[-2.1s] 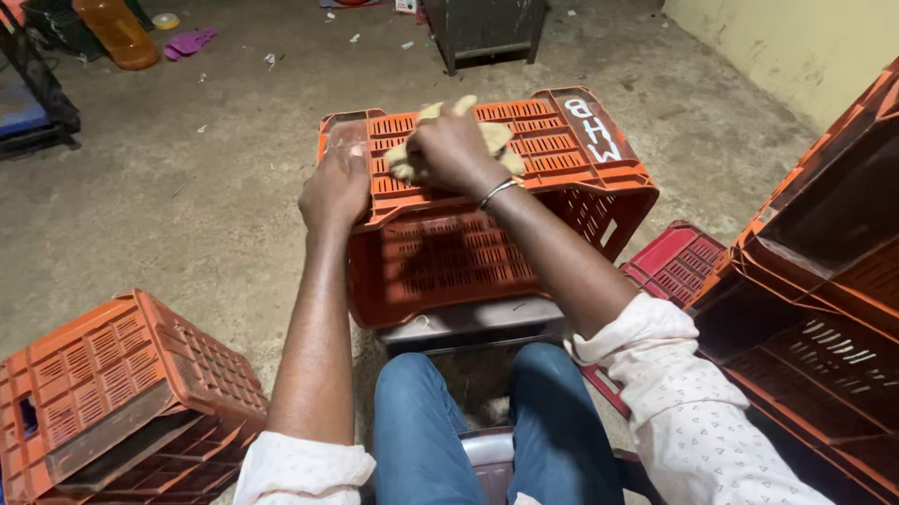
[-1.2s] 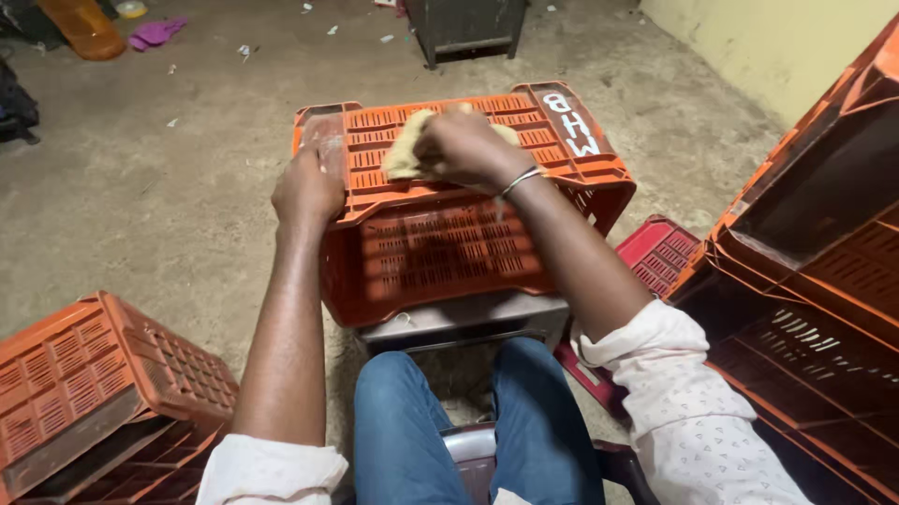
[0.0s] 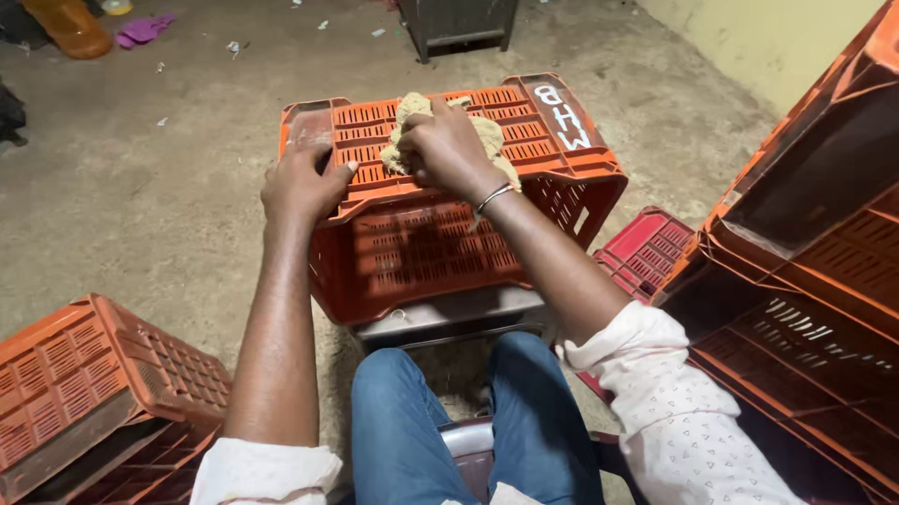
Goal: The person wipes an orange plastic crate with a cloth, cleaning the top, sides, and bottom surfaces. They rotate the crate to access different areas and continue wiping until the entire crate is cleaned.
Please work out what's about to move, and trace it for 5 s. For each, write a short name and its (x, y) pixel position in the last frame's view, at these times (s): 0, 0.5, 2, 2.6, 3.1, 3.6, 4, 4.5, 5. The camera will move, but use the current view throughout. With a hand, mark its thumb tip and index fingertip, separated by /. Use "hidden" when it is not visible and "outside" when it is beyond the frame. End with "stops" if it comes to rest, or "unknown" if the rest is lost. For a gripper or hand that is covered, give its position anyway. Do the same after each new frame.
beige cloth: (444, 136) (535, 116) (539, 112) (529, 104) (554, 129) (497, 99) (424, 98) (474, 101) (424, 119)
left hand: (354, 167)/(332, 150) (353, 169)/(331, 151) (344, 171)/(328, 149) (343, 169)/(336, 151) (342, 169)/(321, 133) (339, 168)/(326, 140) (340, 168)/(330, 146) stops
right hand: (420, 162)/(408, 151) (503, 122)/(505, 99) (536, 115)/(535, 108) (519, 95)/(526, 95) (570, 121)/(571, 133) (480, 97)/(480, 100) (410, 109)/(405, 110) (472, 106)/(468, 88) (425, 121)/(420, 93)

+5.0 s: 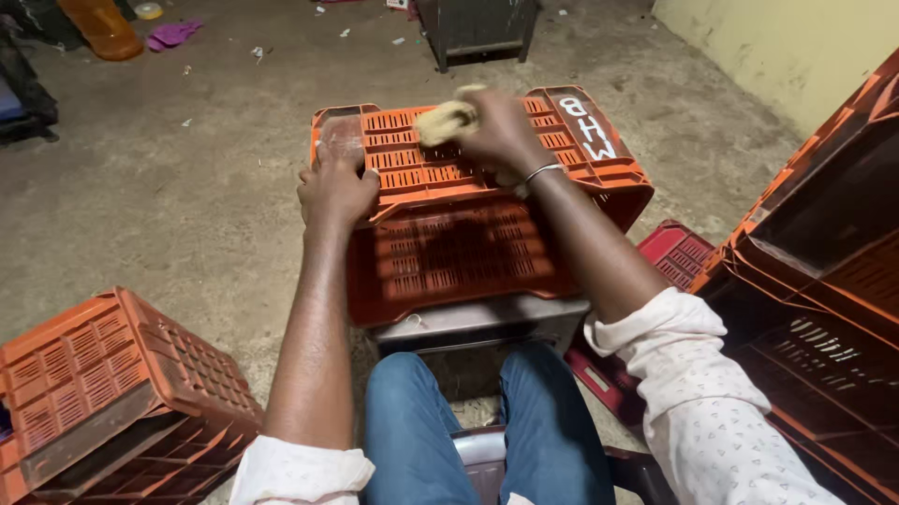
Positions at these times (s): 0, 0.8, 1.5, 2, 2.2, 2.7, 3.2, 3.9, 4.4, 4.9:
beige cloth: (455, 123) (558, 151) (454, 177) (625, 143) (592, 146) (581, 135) (559, 99) (554, 76) (447, 115) (450, 101)
right hand: (456, 126)/(452, 97) (570, 161)/(556, 141) (449, 216)/(444, 184) (630, 169)/(634, 144) (591, 179)/(588, 149) (594, 149)/(589, 120) (568, 92)/(564, 79) (568, 89)/(561, 60) (406, 135)/(395, 100) (461, 101)/(458, 81)

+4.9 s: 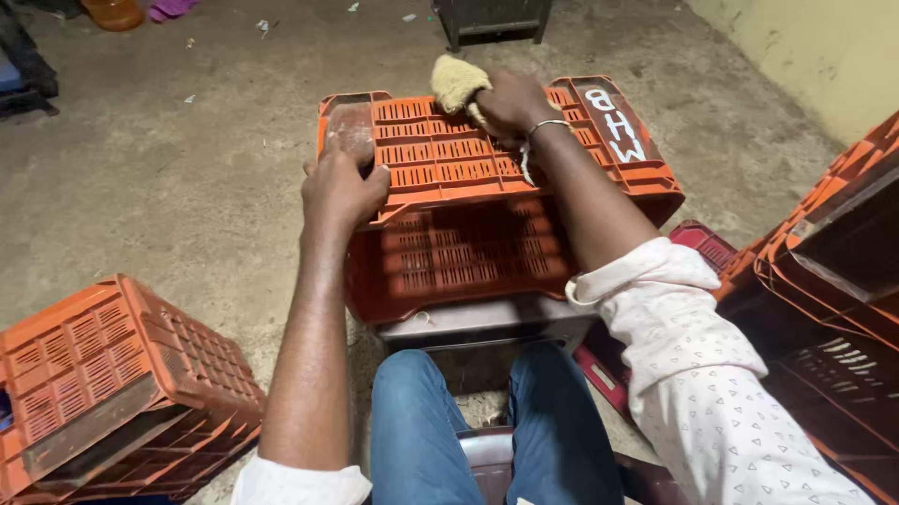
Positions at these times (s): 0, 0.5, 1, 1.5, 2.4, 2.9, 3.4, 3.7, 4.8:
beige cloth: (469, 90) (431, 109) (518, 97) (521, 107) (457, 157) (419, 161) (470, 166) (574, 150) (427, 173)
left hand: (387, 166)/(375, 149) (385, 169)/(369, 151) (387, 165)/(370, 148) (375, 132)/(363, 118) (293, 109)/(322, 91) (274, 117)/(293, 82) (348, 118)/(334, 86) (354, 117)/(338, 90) (364, 118)/(367, 109)
right hand: (482, 91)/(479, 69) (404, 124)/(386, 93) (510, 114)/(514, 91) (491, 110)/(487, 88) (479, 190)/(453, 175) (382, 200)/(357, 189) (487, 208)/(457, 190) (583, 187)/(566, 161) (439, 215)/(425, 164)

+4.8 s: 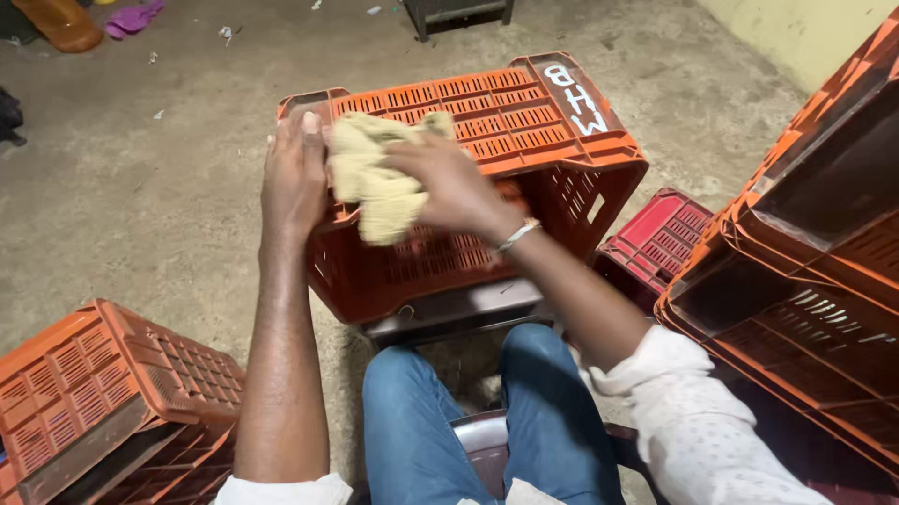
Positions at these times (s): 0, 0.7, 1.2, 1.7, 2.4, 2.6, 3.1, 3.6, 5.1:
beige cloth: (379, 168) (504, 90) (369, 128) (431, 108) (346, 108) (322, 107) (341, 118) (350, 129) (349, 121)
left hand: (307, 119)/(314, 110) (313, 120)/(318, 116) (300, 117)/(316, 120) (316, 123)/(302, 114) (286, 117)/(291, 106) (283, 112)/(270, 103) (253, 119)/(254, 111) (248, 114)/(251, 107) (260, 120)/(277, 107)
right hand: (396, 209)/(377, 159) (515, 109)/(511, 74) (350, 170)/(318, 113) (435, 109)/(436, 87) (321, 121)/(320, 90) (290, 122)/(278, 98) (324, 163)/(324, 140) (338, 185)/(334, 162) (320, 147)/(309, 131)

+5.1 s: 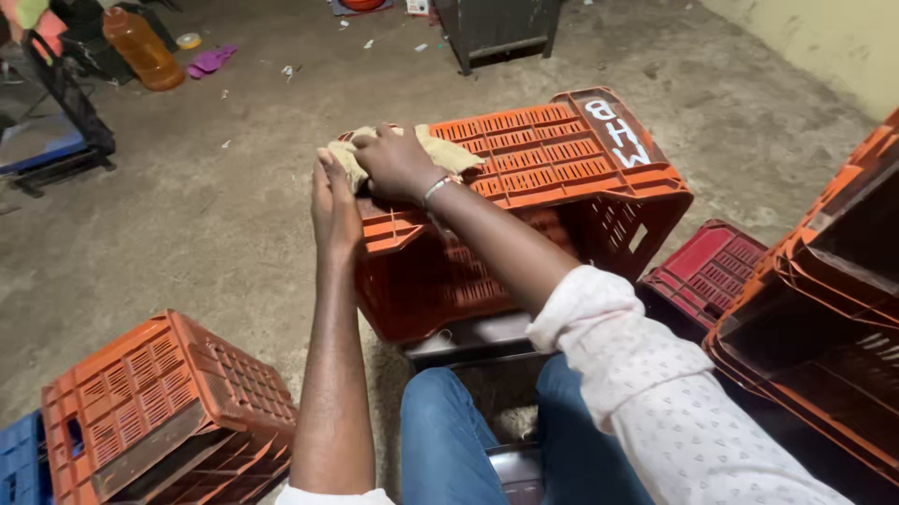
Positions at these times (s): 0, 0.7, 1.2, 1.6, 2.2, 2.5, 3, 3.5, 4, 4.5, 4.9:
beige cloth: (402, 154) (501, 117) (468, 125) (533, 111) (564, 101) (619, 138) (601, 117) (613, 123) (660, 149) (452, 209) (660, 191)
left hand: (326, 157)/(339, 143) (343, 155)/(319, 159) (394, 191)/(377, 166) (395, 200)/(392, 169) (426, 187)/(412, 171) (442, 190)/(419, 174) (444, 192)/(423, 173) (427, 196)/(419, 174) (429, 195)/(421, 173) (432, 201)/(418, 167) (430, 197)/(419, 176)
right hand: (374, 179)/(365, 163) (497, 114)/(506, 105) (445, 136)/(429, 124) (532, 121)/(534, 103) (558, 122)/(576, 97) (610, 140)/(628, 137) (610, 127)/(603, 98) (624, 130)/(630, 118) (670, 158)/(687, 137) (418, 263)/(438, 199) (651, 213)/(675, 173)

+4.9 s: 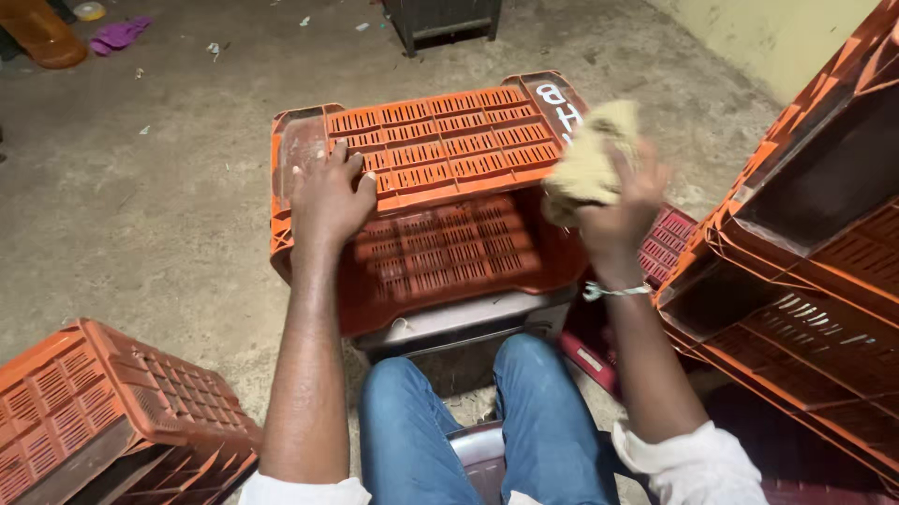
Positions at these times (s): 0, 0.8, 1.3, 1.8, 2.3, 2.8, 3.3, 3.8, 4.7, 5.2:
orange plastic crate with white lettering: (447, 198) (448, 197) (453, 170) (478, 136) (418, 128) (418, 145) (411, 135) (416, 127) (410, 140) (416, 153)
beige cloth: (593, 160) (602, 241) (650, 160) (507, 154) (390, 80) (390, 81) (409, 43) (427, 6) (476, 173) (481, 193)
left hand: (368, 176)/(356, 154) (384, 176)/(367, 157) (345, 225)/(364, 173) (326, 227)/(294, 194) (364, 249)/(340, 240) (348, 218)/(283, 195) (307, 118)/(279, 42) (268, 121)/(288, 75) (328, 266)/(249, 264) (375, 265)/(379, 233)
right hand: (585, 182)/(605, 142) (595, 234)/(615, 222) (627, 163)/(686, 148) (483, 127)/(499, 106) (357, 57)/(359, 44) (394, 65)/(354, 29) unknown

